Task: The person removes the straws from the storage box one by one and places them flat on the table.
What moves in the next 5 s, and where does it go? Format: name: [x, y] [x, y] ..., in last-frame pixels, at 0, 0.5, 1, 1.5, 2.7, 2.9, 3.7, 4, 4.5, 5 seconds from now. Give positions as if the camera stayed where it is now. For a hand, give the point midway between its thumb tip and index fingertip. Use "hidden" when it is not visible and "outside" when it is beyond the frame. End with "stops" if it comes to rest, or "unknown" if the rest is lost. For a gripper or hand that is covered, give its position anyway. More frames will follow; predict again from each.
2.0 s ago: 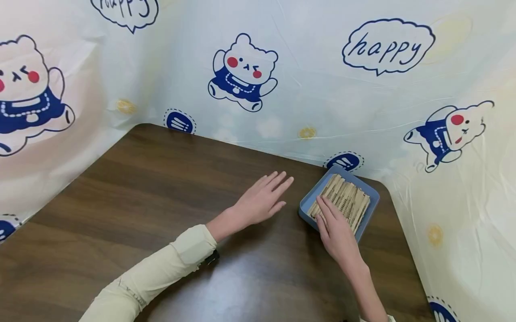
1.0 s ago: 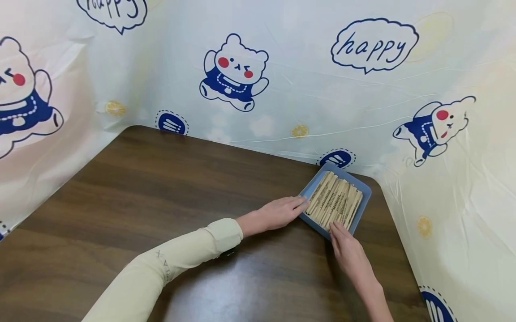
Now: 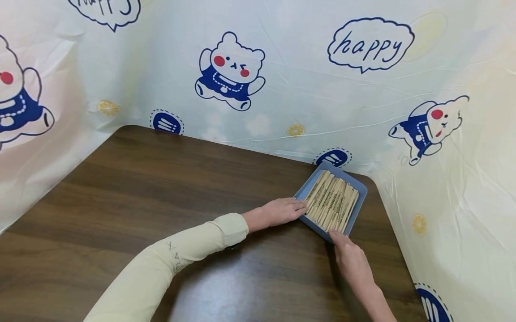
blue plastic storage box: [331, 200] [327, 201] [316, 200] [304, 198] [279, 194] [277, 193] [268, 191] [264, 190] stops
left hand: [295, 211] [292, 212] [282, 213] [270, 215] [247, 216] [245, 216] [238, 216] [234, 216] stops
right hand: [325, 237] [324, 237] [315, 236] [304, 236] [283, 232] [281, 231] [275, 228] [272, 227] [269, 218] [273, 195]

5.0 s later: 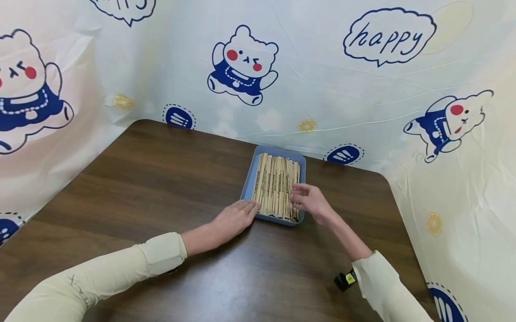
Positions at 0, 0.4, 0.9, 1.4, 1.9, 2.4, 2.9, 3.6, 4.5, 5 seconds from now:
paper-wrapped straw: hidden hidden hidden hidden hidden [282, 188] [288, 185] [304, 186] [324, 197] [325, 200]
right hand: [284, 191] [285, 181] [283, 180] [280, 181] [273, 185] [274, 185] [283, 180] [298, 178] [319, 193] [319, 196]

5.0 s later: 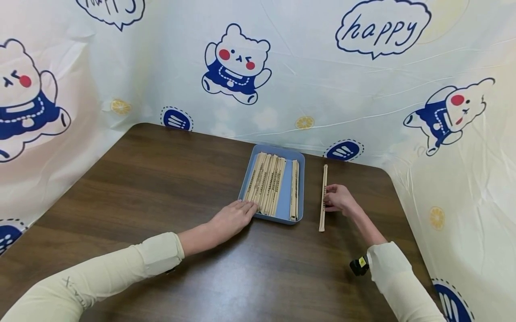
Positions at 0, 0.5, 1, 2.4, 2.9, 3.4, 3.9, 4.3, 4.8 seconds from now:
right hand: [318, 194] [317, 195] [318, 194] [292, 174] [285, 175] [283, 175] stops

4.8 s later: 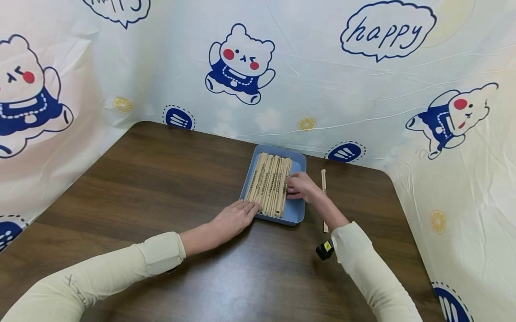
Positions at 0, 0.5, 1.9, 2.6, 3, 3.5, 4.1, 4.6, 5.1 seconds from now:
pair of paper-wrapped straws: hidden hidden [282, 186] [289, 182] [293, 178] [308, 176] [327, 188] [333, 197] [332, 200]
right hand: [282, 178] [277, 181] [279, 184] [283, 172] [287, 170] [302, 170] [322, 180] [327, 191] [327, 195]

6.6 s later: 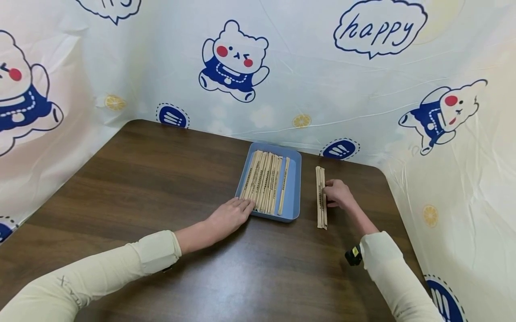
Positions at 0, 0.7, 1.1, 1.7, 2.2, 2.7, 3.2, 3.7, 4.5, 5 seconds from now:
paper-wrapped straw: [284, 186] [284, 186] [284, 186] [284, 186] [284, 186] [282, 186] [283, 186] [282, 185] [293, 177] [309, 182]
right hand: [319, 186] [300, 173] [288, 171] [279, 175] [275, 182] [278, 185] [276, 187] [277, 184] [285, 171] [301, 176]

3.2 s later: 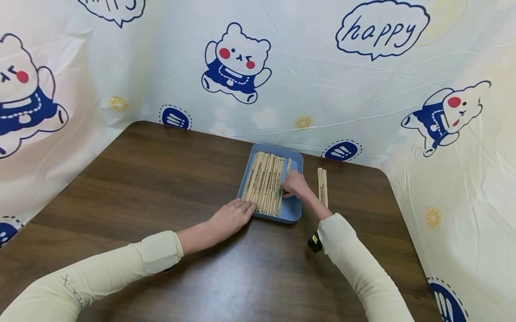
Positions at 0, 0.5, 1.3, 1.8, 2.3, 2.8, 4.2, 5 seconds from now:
paper-wrapped straw: [285, 187] [284, 186] [295, 178] [311, 183] [327, 192] [327, 198] stops
right hand: [278, 188] [279, 185] [287, 172] [303, 177] [318, 184] [318, 191] [315, 184] [291, 170]

